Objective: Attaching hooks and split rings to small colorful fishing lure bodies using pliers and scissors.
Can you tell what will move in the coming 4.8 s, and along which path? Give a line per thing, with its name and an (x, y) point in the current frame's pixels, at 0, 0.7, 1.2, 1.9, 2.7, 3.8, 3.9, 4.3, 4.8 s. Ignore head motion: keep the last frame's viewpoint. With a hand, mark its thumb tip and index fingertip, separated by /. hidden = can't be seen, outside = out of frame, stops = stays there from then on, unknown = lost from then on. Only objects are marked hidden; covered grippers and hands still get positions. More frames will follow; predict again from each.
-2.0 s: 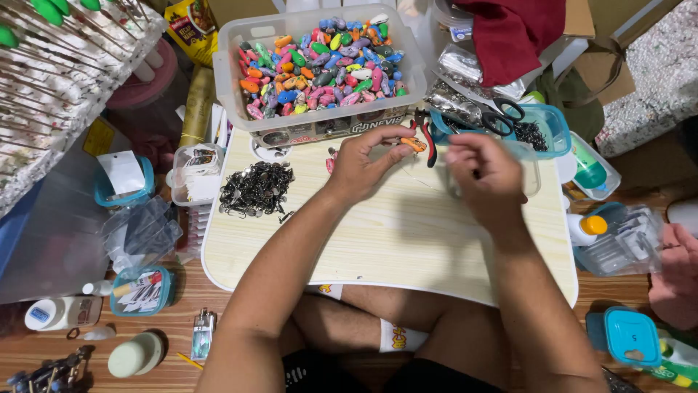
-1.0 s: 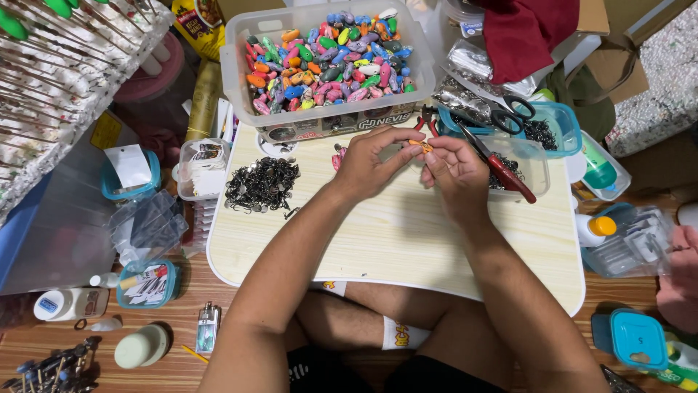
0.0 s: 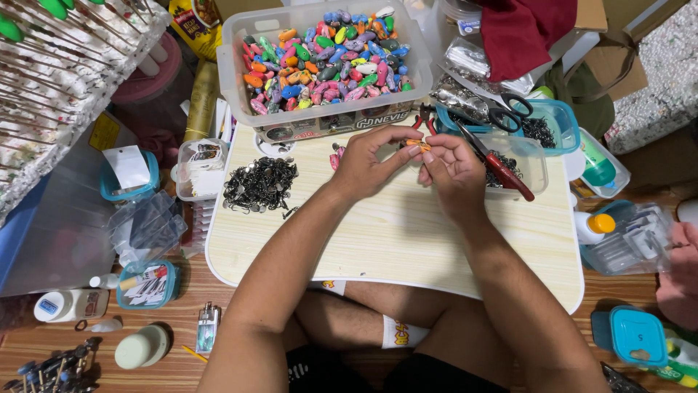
orange lure body: (419, 145) (423, 152) (422, 152) (421, 152) (413, 143) hidden hidden hidden (340, 153)
left hand: (417, 152)/(420, 139) (418, 151)/(409, 144) (419, 151)/(409, 143) (418, 148)/(410, 140) (406, 135)/(410, 122) (370, 139)/(368, 131) (361, 146)/(359, 138) (342, 147)/(342, 147) (414, 177)/(417, 164)
right hand: (427, 154)/(428, 139) (421, 159)/(428, 141) (421, 160)/(427, 142) (420, 161)/(430, 148) (415, 162)/(427, 153) (409, 166)/(421, 152) (408, 167)/(419, 153) (407, 167)/(413, 156) (495, 140)/(496, 138)

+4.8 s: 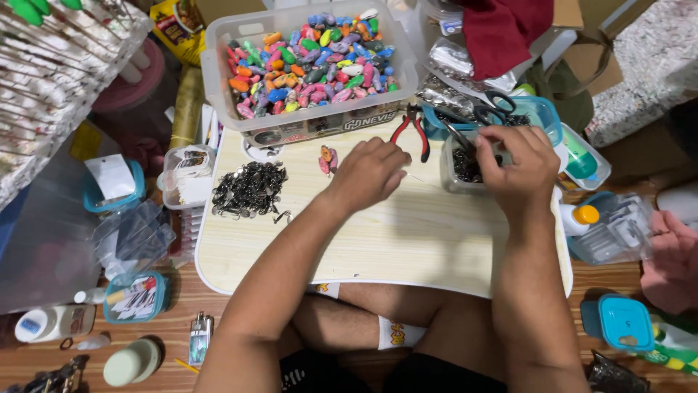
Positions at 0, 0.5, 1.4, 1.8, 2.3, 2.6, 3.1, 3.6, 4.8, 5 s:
left hand: (402, 175)/(404, 162) (416, 183)/(415, 173) (411, 180)/(411, 172) (412, 181)/(412, 173) (411, 180)/(411, 172) (412, 177)/(413, 167) (414, 174)/(418, 161) (418, 175)/(421, 160) (422, 172)/(429, 153) (421, 164)/(425, 149)
right hand: (479, 135)/(480, 133) (476, 164)/(470, 159) (457, 169)/(455, 167) (459, 169)/(457, 168) (459, 169)/(458, 169) (464, 162)/(464, 159) (479, 144)/(478, 141) (474, 149)/(476, 151) (449, 144)/(446, 135) (446, 146)/(443, 138)

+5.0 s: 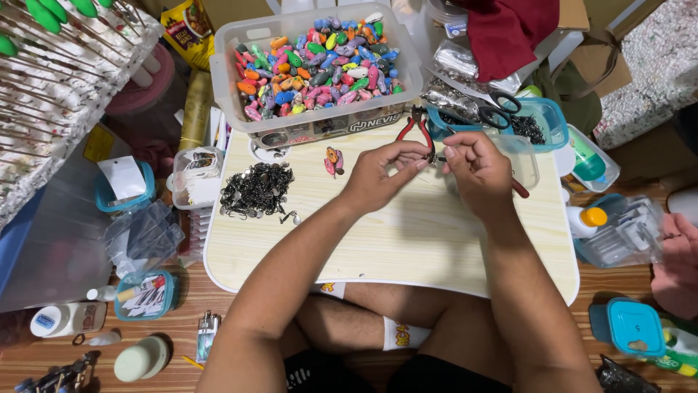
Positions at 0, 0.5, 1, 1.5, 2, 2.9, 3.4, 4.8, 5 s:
black hook with spinner blade: (431, 158) (428, 156) (427, 152) (430, 155) (427, 156) (382, 186) stops
black hook with spinner blade: hidden hidden hidden hidden hidden (426, 152) (399, 148) (392, 150) (392, 151)
left hand: (423, 166)/(428, 150) (422, 161)/(423, 147) (420, 156)/(418, 142) (422, 159)/(421, 148) (417, 154)/(425, 145) (418, 156)/(416, 139) (402, 139)/(397, 124) (395, 138)/(392, 125) (395, 138)/(393, 126)
right hand: (449, 148)/(446, 140) (442, 155)/(443, 148) (432, 166)/(437, 159) (438, 161)/(440, 146) (433, 156)/(429, 143) (429, 157)/(428, 138) (411, 168)/(415, 152) (464, 149)/(454, 144) (462, 159)/(443, 155)

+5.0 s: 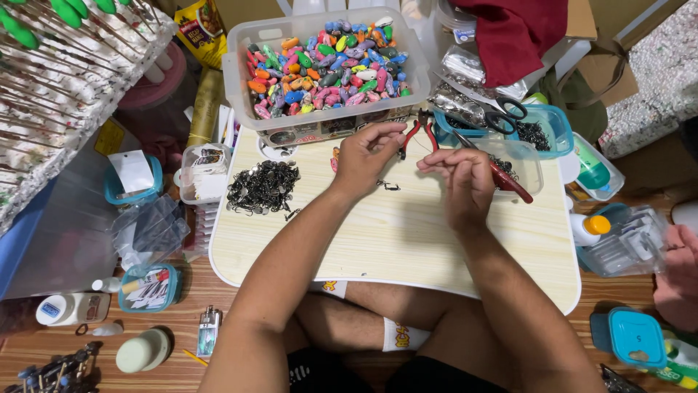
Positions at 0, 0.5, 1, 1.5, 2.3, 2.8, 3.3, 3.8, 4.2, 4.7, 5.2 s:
black hook with spinner blade: (401, 153) (403, 155) (403, 157) (411, 175) (408, 173) (409, 169) (412, 165) hidden hidden hidden hidden
thin threading wire: (421, 147) (418, 149) (417, 149) (418, 152) (418, 157) (417, 162) (417, 163) (427, 161) (434, 159) (443, 158) (442, 155)
left hand: (404, 140)/(403, 128) (408, 146)/(410, 135) (408, 148)/(408, 131) (419, 167)/(421, 131) (418, 167)/(415, 154) (407, 157)/(410, 164) (408, 160)/(411, 168) (419, 166)/(422, 152) (386, 121)/(392, 119) (382, 117)/(386, 119) (380, 117)/(386, 119)
right hand: (471, 162)/(452, 158) (467, 168)/(448, 162) (462, 169)/(443, 164) (425, 162)/(416, 156) (426, 161)/(427, 154) (423, 164)/(422, 158) (420, 167)/(424, 162) (425, 157)/(427, 153) (418, 170)/(424, 164) (386, 188)/(385, 184) (399, 178)/(397, 174)

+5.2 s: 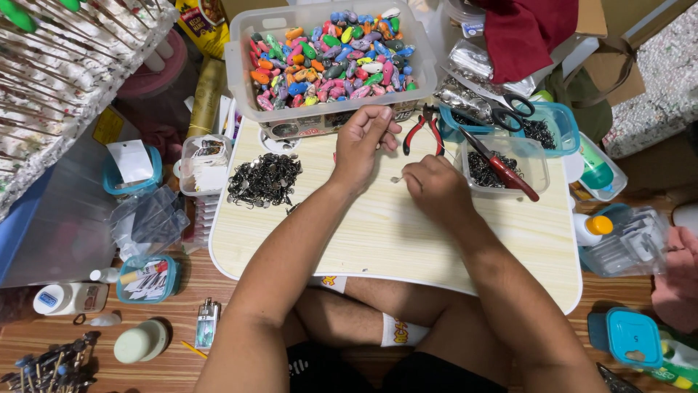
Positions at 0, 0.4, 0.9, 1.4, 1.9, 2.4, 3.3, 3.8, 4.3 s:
pale lavender lure body: hidden hidden hidden hidden hidden (386, 83) (418, 151) (415, 154) (410, 149)
thin threading wire: (449, 152) (430, 151) (438, 152) (437, 153) hidden hidden hidden hidden hidden
left hand: (387, 112)/(393, 114) (406, 128)/(411, 130) (420, 148)/(424, 154) (421, 153)/(426, 162) (349, 118)/(364, 117) (342, 116)/(355, 114) (405, 157)/(395, 162) (404, 151)/(414, 144) (406, 139)/(411, 133)
right hand: (404, 174)/(402, 171) (433, 154)/(432, 139) (461, 148)/(450, 137) (471, 149)/(462, 129) (410, 146)/(411, 134) (387, 86)/(392, 81) (428, 157)/(430, 148) (426, 161)/(426, 150) (406, 160)/(412, 159)

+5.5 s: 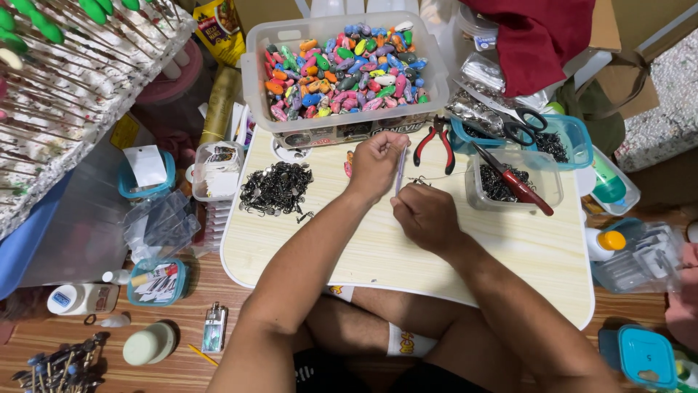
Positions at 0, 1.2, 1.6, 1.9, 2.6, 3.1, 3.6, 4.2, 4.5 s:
pale lavender lure body: (404, 151) (418, 150) (427, 157) (429, 159) (430, 157) (438, 155) (436, 154) stops
left hand: (406, 137)/(410, 143) (428, 153)/(423, 140) (429, 158)/(427, 142) (429, 160)/(431, 142) (425, 156)/(427, 141) (432, 163)/(436, 148) (429, 159)/(431, 149) (430, 158)/(430, 139) (432, 162)/(432, 143)
right hand: (395, 197)/(407, 214) (421, 169)/(426, 175) (437, 166)/(434, 160) (439, 162)/(438, 159) (437, 162)/(436, 160) (442, 161)/(441, 159) (443, 161)/(442, 159) (438, 163)/(436, 156) (439, 162)/(440, 153)

